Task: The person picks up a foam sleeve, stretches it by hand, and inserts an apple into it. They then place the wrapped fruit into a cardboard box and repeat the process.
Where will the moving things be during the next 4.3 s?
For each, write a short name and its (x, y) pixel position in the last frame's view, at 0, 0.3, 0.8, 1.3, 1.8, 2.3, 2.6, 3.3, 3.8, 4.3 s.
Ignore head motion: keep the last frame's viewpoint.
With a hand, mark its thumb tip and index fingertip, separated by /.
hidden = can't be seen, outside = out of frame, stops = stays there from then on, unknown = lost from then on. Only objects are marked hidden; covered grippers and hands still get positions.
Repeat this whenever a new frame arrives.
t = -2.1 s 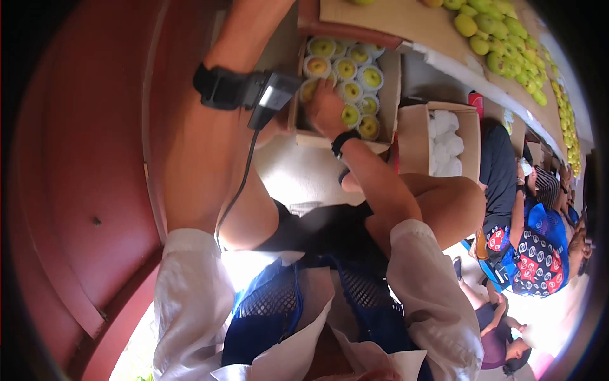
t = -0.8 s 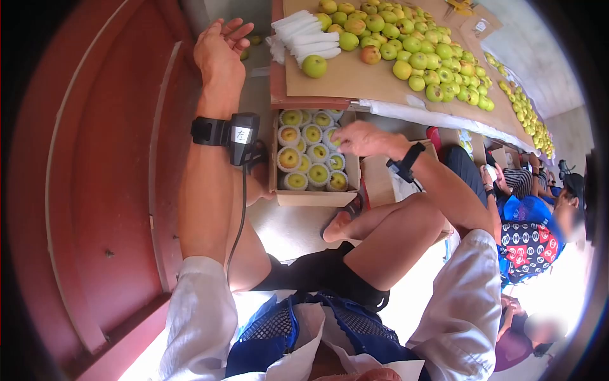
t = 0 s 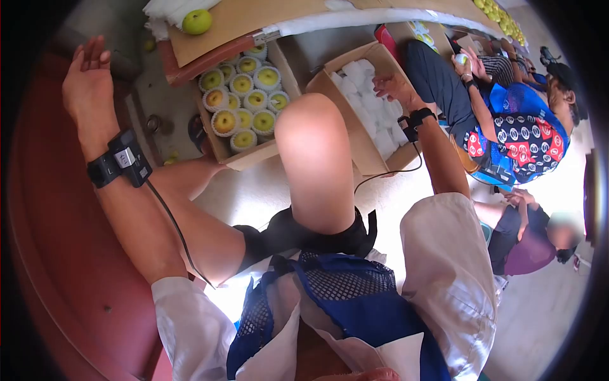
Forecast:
left hand: (82, 54)/(85, 48) (86, 50)/(89, 44) (94, 44)/(98, 38) (94, 47)/(96, 40) (92, 51)/(96, 44) (93, 50)/(98, 42) (95, 47)/(99, 40) (95, 47)/(97, 42) (94, 48)/(95, 44) (106, 33)/(110, 26)
right hand: (377, 83)/(372, 82) (380, 108)/(379, 106) (377, 109)/(375, 106) (375, 94)/(373, 93) (376, 118)/(373, 114) (389, 142)/(389, 138) (384, 142)/(387, 137) (378, 119)/(374, 113) (374, 131)/(374, 123) (399, 119)/(394, 111)

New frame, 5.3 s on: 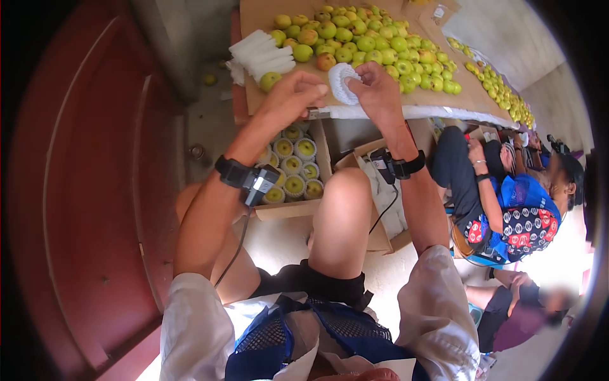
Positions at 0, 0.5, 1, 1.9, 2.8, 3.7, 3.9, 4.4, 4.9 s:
white foam net sleeve: (344, 83) (310, 72) (322, 68) (340, 73) (297, 37) (230, 22) stops
pale green apple: hidden hidden hidden hidden hidden hidden (311, 27) (315, 37) (327, 45)
left hand: (324, 87)/(320, 86) (310, 83)/(298, 76) (310, 75)/(296, 54) (341, 66)/(331, 47) (264, 34)/(280, 22) (203, 33)/(218, 21) (206, 30)/(221, 20) (207, 29)/(223, 18) (203, 33)/(218, 17)
right hand: (348, 79)/(355, 75) (320, 79)/(324, 65) (340, 69)/(342, 55) (349, 68)/(351, 56) (413, 54)/(403, 45) (326, 36)/(328, 21) (312, 26)/(307, 13) (310, 35)/(311, 33) (325, 44)/(323, 39)

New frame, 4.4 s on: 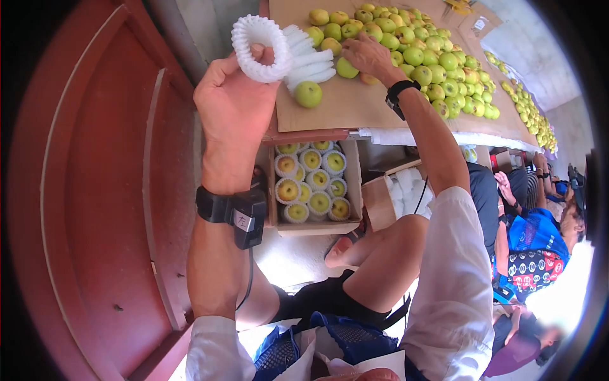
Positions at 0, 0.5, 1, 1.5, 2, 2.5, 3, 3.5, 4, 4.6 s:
white foam net sleeve: (261, 49) (259, 47) (264, 49) (278, 49) (283, 49) (282, 50) (283, 52) (287, 53) (287, 52) (295, 53)
large green apple: hidden hidden hidden hidden (388, 51) (406, 78) (409, 91) (364, 120) (353, 102) (354, 102)
pale green apple: (352, 51) (365, 61) (363, 77) stops
left hand: (231, 57)/(249, 43) (227, 60)/(243, 40) (235, 56)/(254, 44) (250, 53)/(268, 39) (254, 54)/(272, 42) (251, 55)/(269, 43) (254, 59)/(272, 44) (257, 58)/(274, 44) (257, 58)/(276, 44) (265, 56)/(282, 43)
right hand: (347, 50)/(348, 46) (363, 62)/(360, 54) (381, 48)/(386, 35) (367, 42)/(371, 23) (384, 59)/(389, 39) (420, 71)/(404, 69) (422, 85)/(401, 79) (358, 116)/(359, 103) (348, 99)/(357, 88) (419, 74)/(439, 72)

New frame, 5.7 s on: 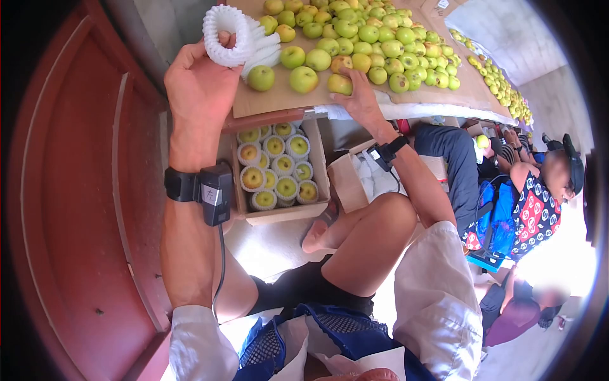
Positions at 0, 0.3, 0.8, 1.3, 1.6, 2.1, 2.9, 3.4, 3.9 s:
white foam net sleeve: (227, 35) (226, 36) (231, 35) (234, 37) (238, 37) (239, 38) (250, 39) (245, 42) (232, 42)
blemished green apple: (399, 83) (399, 83) (399, 83) (402, 82) (402, 83) (388, 94) stops
green apple: hidden hidden hidden hidden hidden hidden hidden (406, 31) (393, 46)
left hand: (200, 45)/(216, 28) (199, 44)/(216, 28) (205, 47)/(220, 30) (207, 44)/(222, 31) (211, 45)/(226, 31) (211, 48)/(228, 30) (224, 44)/(241, 29) (219, 44)/(237, 29) (206, 48)/(224, 30)
right hand: (332, 95)/(342, 69) (337, 102)/(343, 75) (327, 95)/(335, 71) (394, 87)/(405, 81) (391, 88)/(410, 77) (380, 100)/(392, 85) (402, 41)/(421, 43) (398, 31)/(412, 31) (393, 51)/(391, 39)

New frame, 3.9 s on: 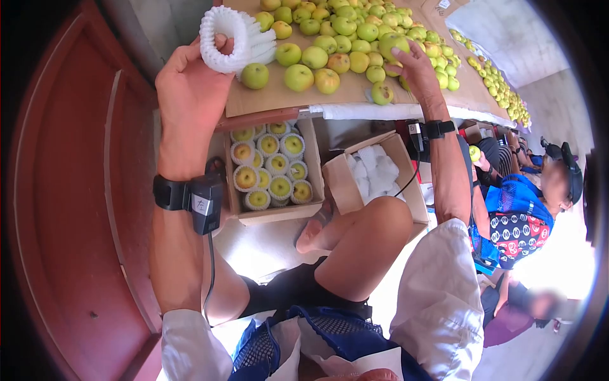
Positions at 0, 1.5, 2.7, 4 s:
white foam net sleeve: (224, 40) (236, 37) (231, 38) (239, 39)
green apple: (393, 46) (360, 77) stops
green apple: hidden (343, 22) (351, 95) (346, 98)
left hand: (195, 47)/(215, 27) (207, 43)/(224, 23) (199, 43)/(217, 27) (209, 44)/(228, 26)
right hand: (393, 51)/(392, 38) (336, 24)/(356, 13) (347, 107)/(362, 87) (396, 61)/(409, 60)

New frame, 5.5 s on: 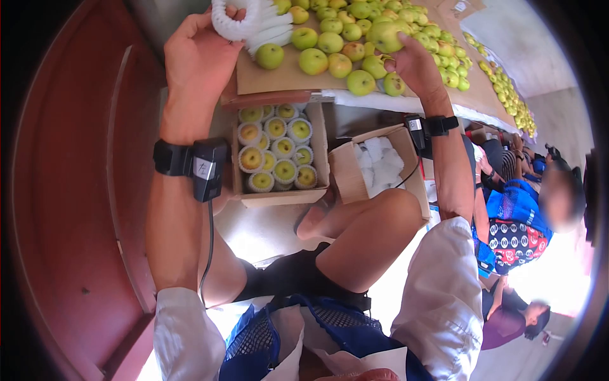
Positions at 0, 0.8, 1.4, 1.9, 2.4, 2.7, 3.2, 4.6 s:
white foam net sleeve: (236, 15) (214, 19) (217, 22) (249, 14) (285, 40) (293, 42) (302, 60) (289, 34)
large yellow-green apple: (387, 36) (289, 77) (295, 65) (300, 67) stops
left hand: (200, 22)/(221, 6) (179, 26)/(197, 9) (184, 19)/(204, 3) (214, 16)/(236, 1) (263, 23)/(283, 0) (266, 30)/(290, 7) (271, 37)/(294, 17) (271, 10)/(286, 7)
right hand: (402, 35)/(380, 31) (292, 89)/(290, 58) (298, 78)/(301, 48) (314, 35)/(309, 26) (318, 18)/(301, 21) (338, 15)/(321, 18) (331, 45)/(311, 43) (315, 19)/(310, 22)

